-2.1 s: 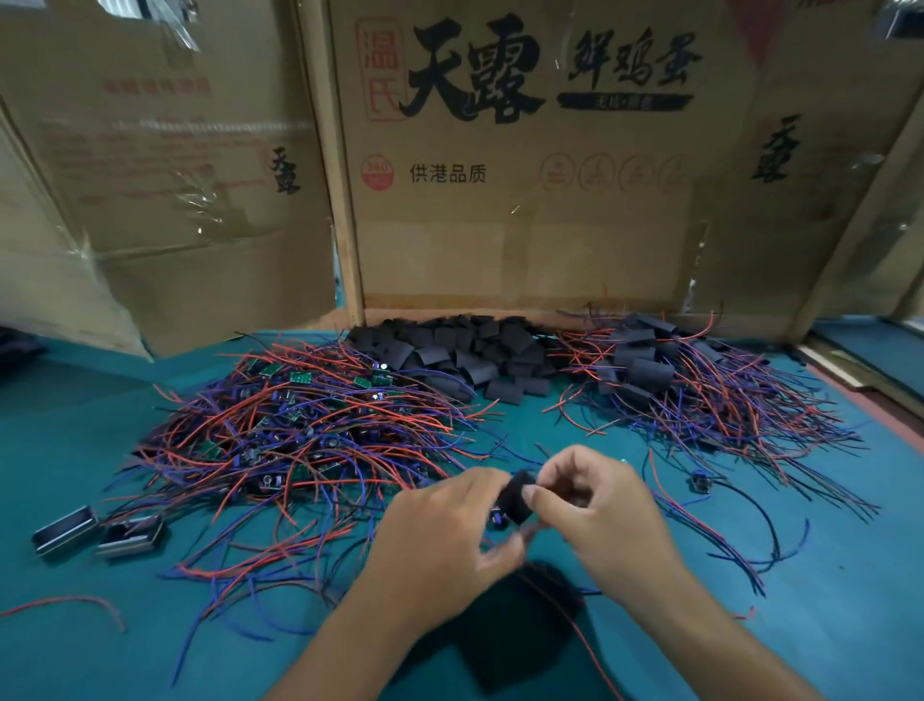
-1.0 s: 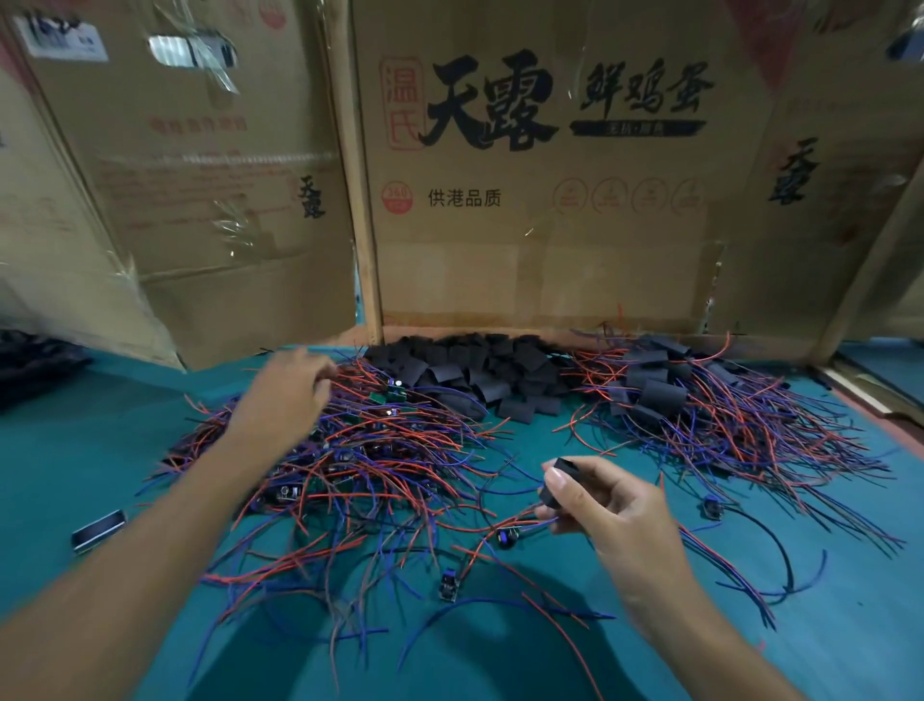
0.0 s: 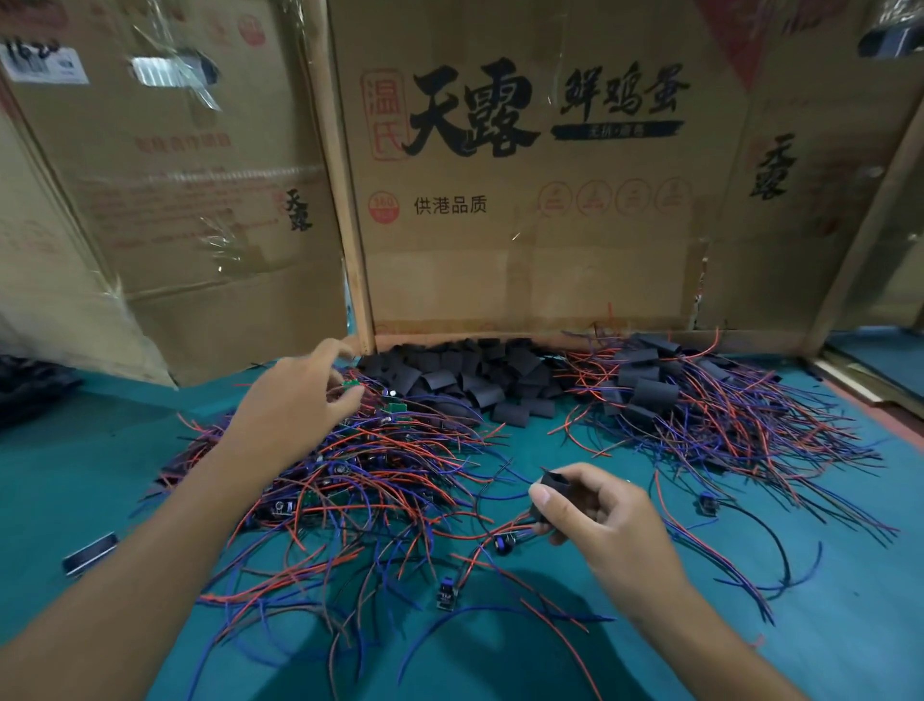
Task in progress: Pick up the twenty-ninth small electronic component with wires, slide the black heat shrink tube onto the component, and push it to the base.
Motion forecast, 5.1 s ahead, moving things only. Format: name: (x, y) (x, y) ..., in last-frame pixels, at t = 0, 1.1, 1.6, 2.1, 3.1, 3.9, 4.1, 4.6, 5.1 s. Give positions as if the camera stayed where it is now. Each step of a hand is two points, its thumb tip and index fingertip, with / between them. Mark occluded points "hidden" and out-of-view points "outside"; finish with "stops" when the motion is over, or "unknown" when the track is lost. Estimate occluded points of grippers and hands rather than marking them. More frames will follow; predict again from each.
black heat shrink tube: (557, 484) (551, 489) (494, 556) (480, 580) (486, 587) (500, 572) (490, 576) (501, 571) (523, 546)
small circuit board with red and blue wires: (344, 382) (379, 427) (415, 463) (384, 438) (382, 453) (353, 434) (356, 435) (440, 482) (454, 476)
left hand: (364, 384)/(355, 352) (376, 418)/(410, 400) (409, 426)/(427, 443) (379, 424)/(405, 432) (361, 414)/(416, 421) (354, 413)/(404, 444) (365, 415)/(416, 450) (481, 467)/(545, 496) (491, 458)/(533, 495)
right hand: (534, 495)/(536, 498) (533, 504)/(522, 485) (477, 589)/(467, 568) (461, 608)/(460, 591) (456, 611)/(471, 593) (470, 596)/(480, 576) (460, 602)/(477, 582) (468, 586)/(481, 587) (480, 546)/(491, 565)

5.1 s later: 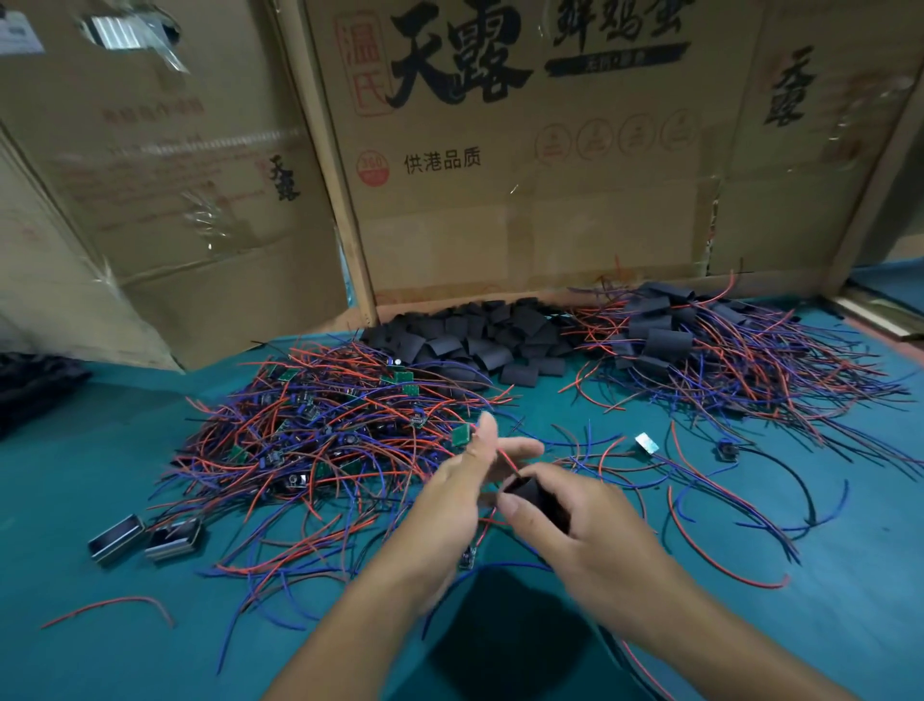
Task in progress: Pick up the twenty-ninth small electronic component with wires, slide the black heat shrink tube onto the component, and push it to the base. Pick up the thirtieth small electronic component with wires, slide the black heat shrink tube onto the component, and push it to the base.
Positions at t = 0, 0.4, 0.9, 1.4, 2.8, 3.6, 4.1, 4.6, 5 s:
black heat shrink tube: (537, 500) (541, 497) (545, 479) (552, 475) (644, 263) hidden hidden hidden hidden
small circuit board with red and blue wires: (462, 435) (455, 437) (512, 457) (530, 466) hidden hidden hidden hidden hidden
black heat shrink tube: hidden hidden hidden hidden hidden hidden (481, 416) (526, 456) (560, 437)
left hand: (499, 413)/(546, 450) (454, 416)/(444, 448) (505, 447)/(504, 445) (521, 459)/(522, 463) (474, 457)/(453, 482) (441, 438)/(432, 472) (511, 459)/(464, 412) (546, 487)/(525, 461) (428, 413)/(412, 416)
right hand: (493, 503)/(506, 520) (501, 502)/(517, 508) (517, 500)/(521, 494) (519, 495)/(513, 470) (631, 268)/(648, 238) (478, 365)/(510, 337) (476, 411)/(487, 396) (519, 484)/(507, 464) (546, 463)/(550, 434)

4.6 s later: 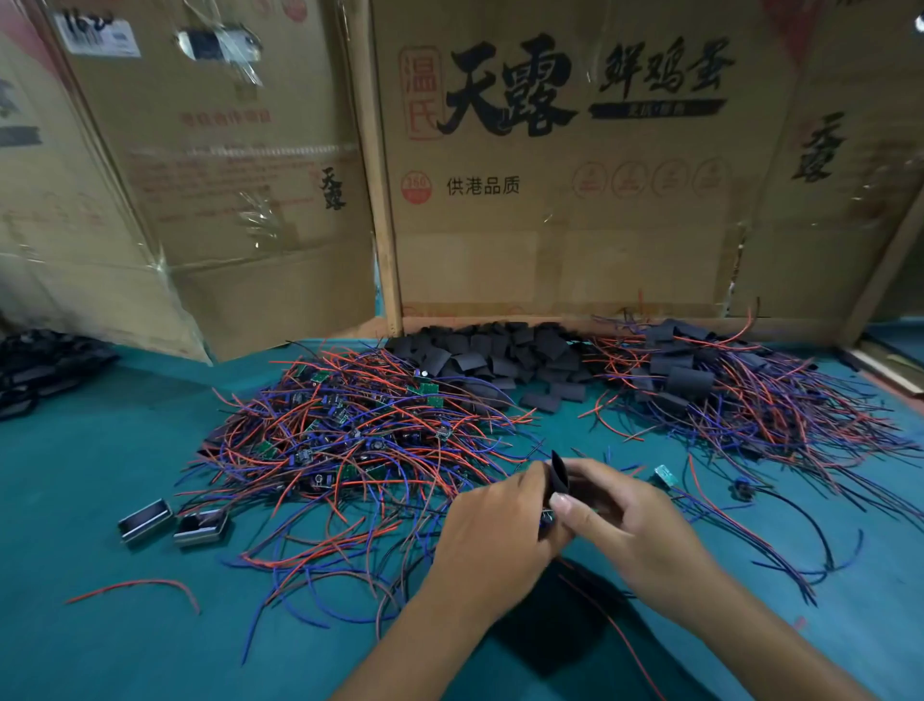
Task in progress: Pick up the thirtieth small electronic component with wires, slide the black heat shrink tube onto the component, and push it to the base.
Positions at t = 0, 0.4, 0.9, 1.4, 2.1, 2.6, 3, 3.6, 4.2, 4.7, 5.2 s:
black heat shrink tube: (557, 477) (595, 462) (590, 475) (594, 471) (589, 472) (604, 480) (642, 443) (634, 451) (638, 454) (632, 463) (581, 514)
small circuit board with red and blue wires: hidden hidden (450, 404) (473, 392) (478, 431) (536, 450) (543, 507) (548, 480) (528, 490) (524, 493) (522, 514)
left hand: (577, 509)/(553, 482) (458, 427)/(441, 428) (467, 400)/(451, 397) (489, 397)/(479, 396) (476, 413)/(499, 404) (547, 447)/(557, 483) (559, 496)/(567, 527) (574, 456)/(572, 489) (542, 477)/(551, 512) (550, 480)/(547, 518) (565, 521)/(549, 526)
right hand: (550, 503)/(538, 483) (581, 486)/(580, 458) (569, 504)/(580, 485) (573, 498)/(580, 478) (567, 496)/(573, 484) (593, 502)/(556, 459) (641, 434)/(600, 417) (623, 456)/(597, 436) (619, 475)/(616, 434) (618, 478)/(609, 430) (563, 538)/(546, 498)

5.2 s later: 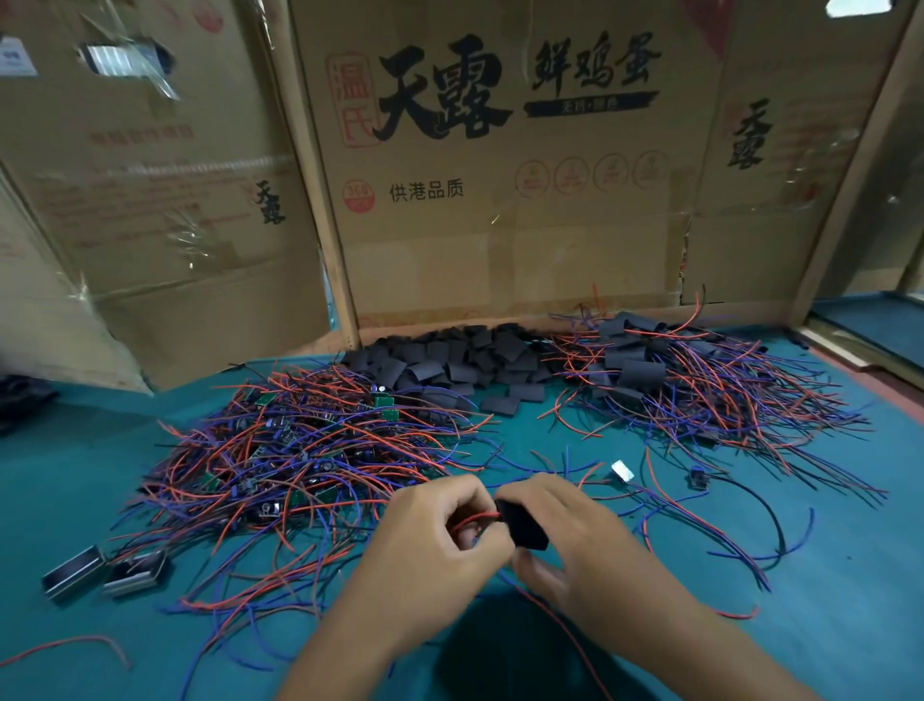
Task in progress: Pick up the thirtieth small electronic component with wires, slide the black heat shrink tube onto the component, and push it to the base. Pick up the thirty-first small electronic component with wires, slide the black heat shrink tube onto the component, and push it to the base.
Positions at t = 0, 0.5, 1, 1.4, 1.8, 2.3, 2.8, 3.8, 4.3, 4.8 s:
black heat shrink tube: (521, 525) (568, 484) (538, 512) (535, 512) (537, 507) (565, 454) (594, 404) (640, 326) stops
small circuit board with red and blue wires: (459, 530) (455, 534) (488, 514) (502, 511) (512, 505) hidden hidden hidden hidden hidden
black heat shrink tube: hidden hidden hidden hidden hidden hidden hidden (502, 408) (550, 461) (531, 483)
left hand: (503, 534)/(488, 541) (485, 550)/(464, 527) (508, 531)/(490, 507) (523, 524)/(500, 503) (515, 517)/(513, 521) (468, 468)/(468, 478) (433, 453)/(408, 507) (451, 474)/(432, 495) (413, 450)/(408, 468) (385, 395)/(374, 400)
right hand: (508, 550)/(492, 509) (543, 501)/(541, 469) (522, 543)/(503, 490) (516, 546)/(506, 494) (518, 532)/(503, 482) (552, 462)/(546, 450) (611, 332)/(629, 305) (491, 381)/(486, 410) (548, 460)/(536, 476) (512, 493)/(520, 480)

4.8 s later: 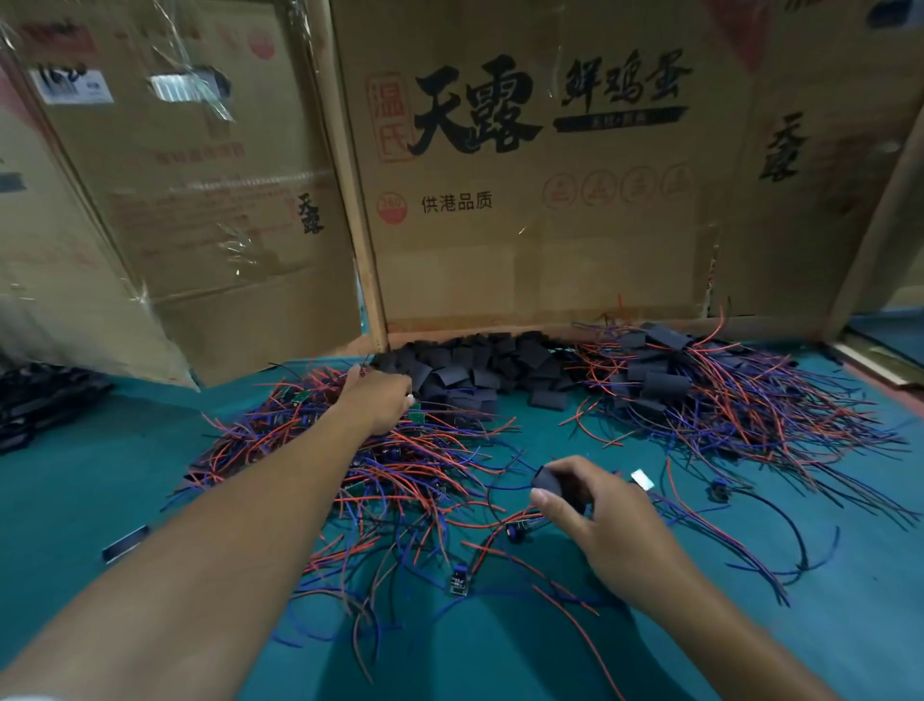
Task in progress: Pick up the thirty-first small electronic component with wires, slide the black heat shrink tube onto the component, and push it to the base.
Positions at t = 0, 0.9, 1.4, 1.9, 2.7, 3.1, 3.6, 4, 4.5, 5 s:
black heat shrink tube: (550, 486) (595, 466) (557, 474) (487, 523) (505, 515) (503, 514) (498, 525) (496, 527) (497, 521) (530, 509)
small circuit board with red and blue wires: (409, 399) (433, 426) (436, 428) (465, 431) (464, 443) (460, 443) (409, 427) (377, 424) (400, 441) (370, 437)
left hand: (411, 398)/(400, 402) (427, 433)/(432, 414) (451, 440)/(441, 409) (465, 435)/(467, 409) (477, 446)/(475, 444) (472, 444)/(474, 450) (400, 416)/(421, 433) (368, 410)/(392, 427) (418, 417)/(457, 424) (385, 407)/(430, 416)
right hand: (531, 494)/(539, 483) (576, 468)/(585, 463) (537, 483)/(540, 474) (494, 544)/(473, 523) (507, 521)/(481, 513) (507, 527)/(491, 517) (503, 535)/(485, 528) (502, 538)/(483, 531) (503, 537)/(484, 527) (501, 530)/(513, 492)

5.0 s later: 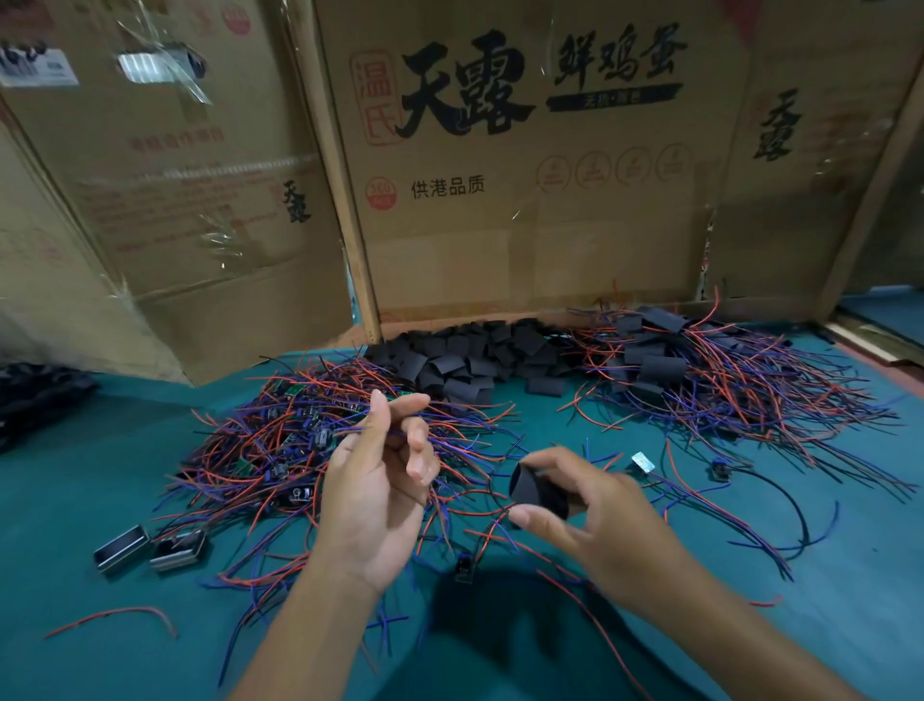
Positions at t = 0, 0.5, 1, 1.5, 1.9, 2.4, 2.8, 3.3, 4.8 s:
black heat shrink tube: (536, 493) (533, 491) (531, 499) (558, 480) (568, 481) (559, 492) (558, 486) (548, 487) (592, 381)
small circuit board with red and blue wires: (370, 425) (384, 438) (396, 467) (456, 453) (508, 456) (532, 482) (533, 483) (530, 482) (583, 380)
left hand: (385, 394)/(431, 402) (417, 402)/(467, 416) (471, 434)/(521, 437) (521, 447)/(516, 447) (500, 455)/(507, 452) (540, 480)/(533, 477) (535, 484)/(536, 478) (534, 490)/(524, 478) (520, 479)/(502, 498)
right hand: (507, 515)/(518, 476) (498, 515)/(526, 475) (502, 524)/(517, 485) (525, 496)/(535, 463) (541, 496)/(543, 457) (525, 520)/(530, 478) (537, 509)/(527, 467) (529, 504)/(517, 464) (584, 382)/(594, 382)

